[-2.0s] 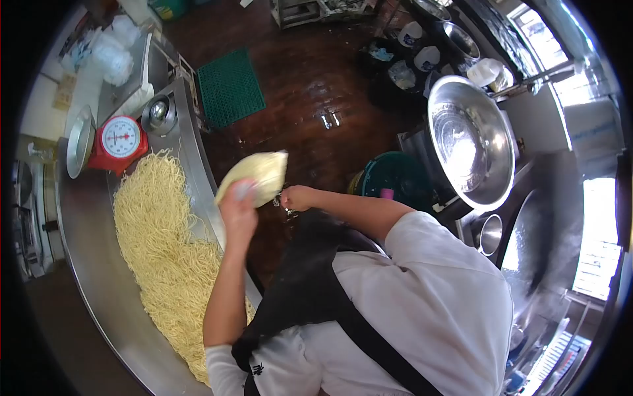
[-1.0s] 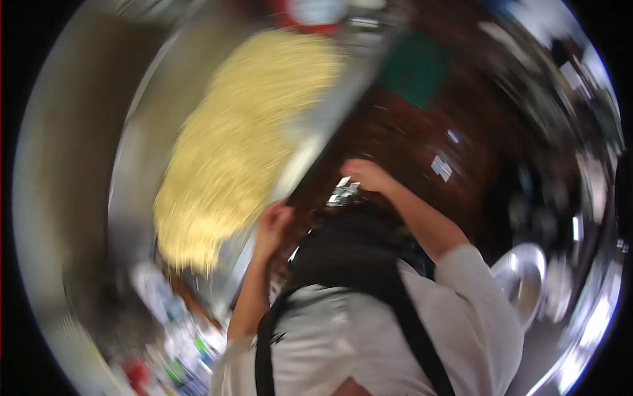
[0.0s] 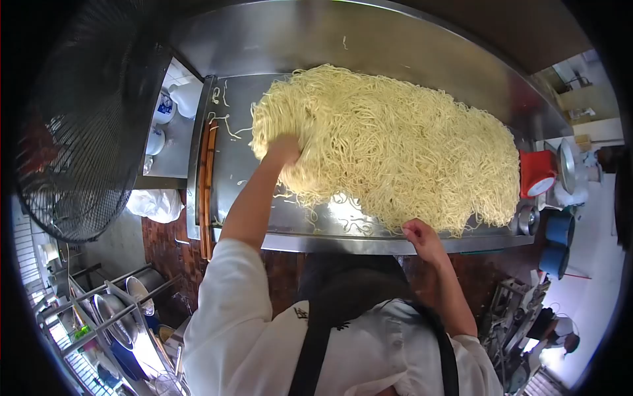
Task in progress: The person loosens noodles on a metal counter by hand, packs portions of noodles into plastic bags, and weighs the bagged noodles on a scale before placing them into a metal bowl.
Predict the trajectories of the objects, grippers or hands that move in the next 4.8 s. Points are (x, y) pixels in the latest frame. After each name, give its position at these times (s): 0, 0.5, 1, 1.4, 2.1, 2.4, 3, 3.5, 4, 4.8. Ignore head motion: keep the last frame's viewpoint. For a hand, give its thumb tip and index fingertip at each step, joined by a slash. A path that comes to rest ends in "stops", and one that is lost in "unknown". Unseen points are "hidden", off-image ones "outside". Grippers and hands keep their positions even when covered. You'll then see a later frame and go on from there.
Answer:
pile of yellow noodles: (384, 148) (365, 148) (348, 133) (347, 139) (350, 137) (355, 141) (369, 149) (375, 145) (388, 147) (375, 151)
left hand: (294, 157)/(291, 151) (286, 101)/(275, 92) (238, 95)/(232, 87) (285, 98)/(275, 89) (266, 104)/(256, 84) (326, 113)/(313, 107) (343, 141)/(337, 135) (326, 149)/(312, 135) (296, 139)/(281, 117) (346, 151)/(336, 136)
right hand: (406, 231)/(406, 228) (332, 91)/(330, 65) (339, 58)/(323, 34) (345, 99)/(341, 77) (329, 88)/(330, 55) (340, 113)/(337, 96) (341, 123)/(338, 108) (386, 156)/(382, 132) (382, 135)/(379, 101) (401, 125)/(400, 101)

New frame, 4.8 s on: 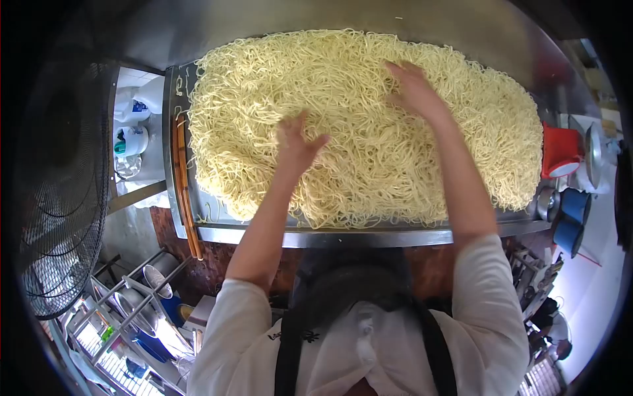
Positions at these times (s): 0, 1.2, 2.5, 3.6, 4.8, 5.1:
pile of yellow noodles: (361, 129) (369, 131) (429, 126) (447, 131) (431, 141) (446, 139)
left hand: (320, 136)/(305, 118) (321, 161)/(319, 136) (444, 129)/(435, 105) (420, 141)/(400, 119) (463, 191)/(455, 165) (469, 204)/(462, 179)
right hand: (392, 97)/(388, 64) (402, 106)/(397, 84) (458, 122)/(451, 102) (481, 162)/(481, 136) (532, 195)/(533, 173) (472, 143)/(477, 129)

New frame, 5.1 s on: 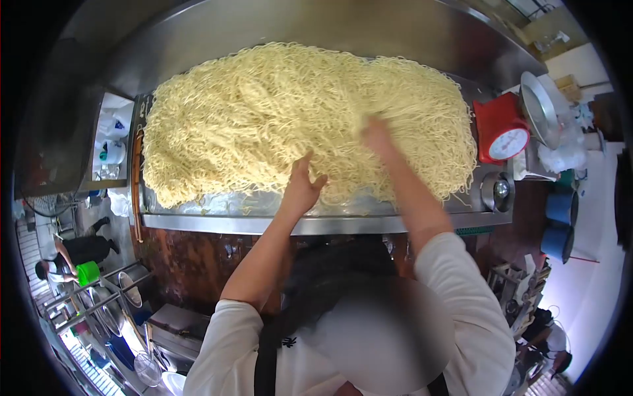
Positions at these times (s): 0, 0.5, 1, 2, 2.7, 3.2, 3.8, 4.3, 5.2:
pile of yellow noodles: (307, 124) (309, 143) (309, 149) (305, 135) (301, 137) (311, 138) (315, 137) (307, 132) (315, 130)
left hand: (324, 177)/(310, 152) (392, 106)/(371, 98) (337, 76)/(316, 64) (409, 90)/(394, 92) (384, 105)/(373, 93) (392, 106)/(381, 92) (391, 100)/(368, 77) (398, 118)/(380, 102) (409, 143)/(404, 129)
right hand: (361, 130)/(367, 116) (393, 96)/(384, 79) (421, 72)/(414, 48) (457, 123)/(445, 102) (439, 103)/(436, 84) (432, 87)/(427, 67) (435, 109)/(435, 86) (437, 151)/(436, 129) (474, 172)/(471, 163)

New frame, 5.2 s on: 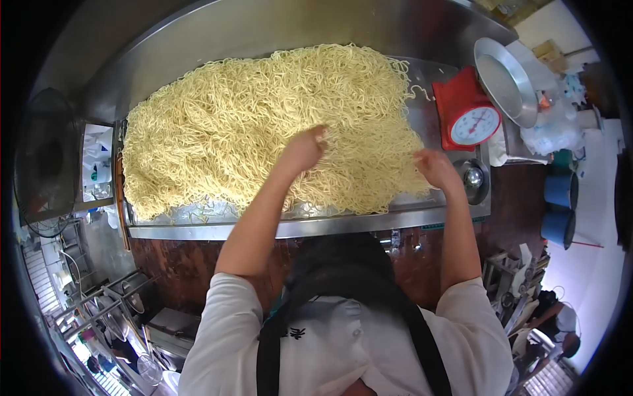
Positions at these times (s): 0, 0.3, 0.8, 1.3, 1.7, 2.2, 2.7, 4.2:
pile of yellow noodles: (275, 134) (277, 128) (264, 120) (264, 120) (264, 120) (264, 120) (264, 120) (221, 131)
clear plastic bag: hidden hidden hidden (574, 134) (560, 141) (260, 315) (156, 287) (107, 216)
left hand: (328, 143)/(325, 127) (327, 148)/(318, 116) (337, 208)/(321, 179) (382, 225)/(365, 200) (377, 247)/(358, 226) (201, 290)/(229, 278) (152, 284)/(148, 283) (98, 214)/(102, 212)
right hand: (424, 163)/(420, 154) (374, 166)/(373, 147) (561, 162)/(569, 154) (587, 133)/(587, 132) (539, 157)/(540, 144) (285, 335)/(285, 333) (188, 298)/(174, 298) (64, 168)/(58, 154)

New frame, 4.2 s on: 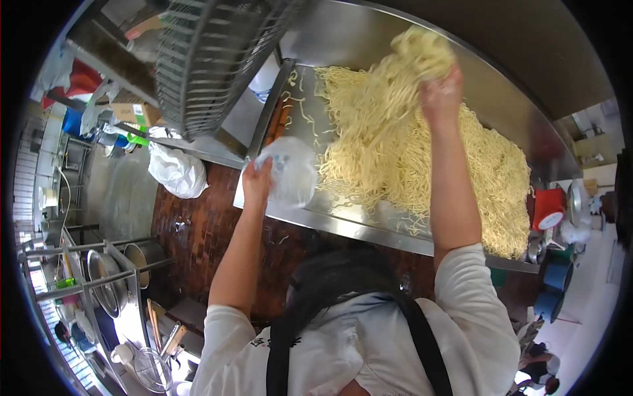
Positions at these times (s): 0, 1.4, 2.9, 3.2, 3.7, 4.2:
pile of yellow noodles: (415, 153) (433, 162) (427, 156) (430, 154) (424, 158) (425, 154)
clear plastic bag: (288, 172) (333, 113) (310, 140) (353, 133) (320, 136) (313, 145)
left hand: (269, 159)/(269, 159) (310, 91)/(304, 89) (297, 155)/(292, 147) (332, 146)/(317, 128) (307, 169)/(305, 166) (328, 177)/(324, 179)
right hand: (418, 67)/(433, 44) (450, 110)/(466, 85) (345, 158)/(343, 140) (341, 162)/(335, 147) (348, 165)/(337, 154) (347, 171)/(338, 152)

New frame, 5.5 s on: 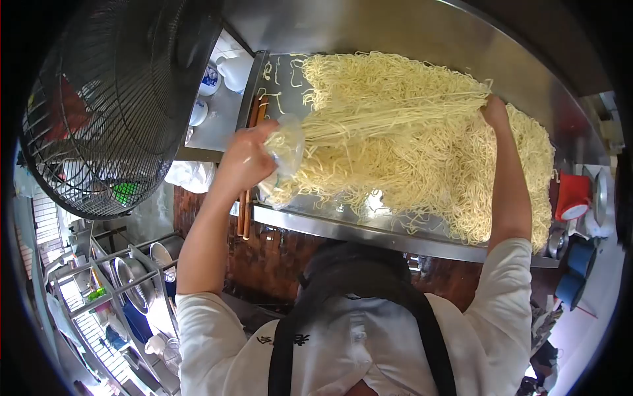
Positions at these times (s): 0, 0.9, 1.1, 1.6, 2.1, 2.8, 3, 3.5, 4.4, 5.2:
clear plastic bag: (284, 156) (269, 172) (287, 159) (277, 153) (308, 162) (308, 166) (304, 162) (304, 168) (302, 170) (294, 202)
left hand: (274, 157)/(283, 133) (265, 168)/(269, 152) (279, 163)/(291, 149) (292, 169)/(292, 168) (285, 155)/(288, 156) (278, 150)/(282, 154) (292, 156)/(293, 158) (277, 165)/(278, 166) (300, 175)/(291, 158) (296, 190)/(295, 172)
right hand: (478, 107)/(478, 97) (482, 114)/(480, 105) (476, 113)/(476, 99) (310, 165)/(299, 153) (334, 173)/(332, 157) (352, 178)/(348, 161) (323, 164)/(319, 157) (351, 174)/(343, 154) (336, 182)/(332, 176) (328, 150)/(319, 141)

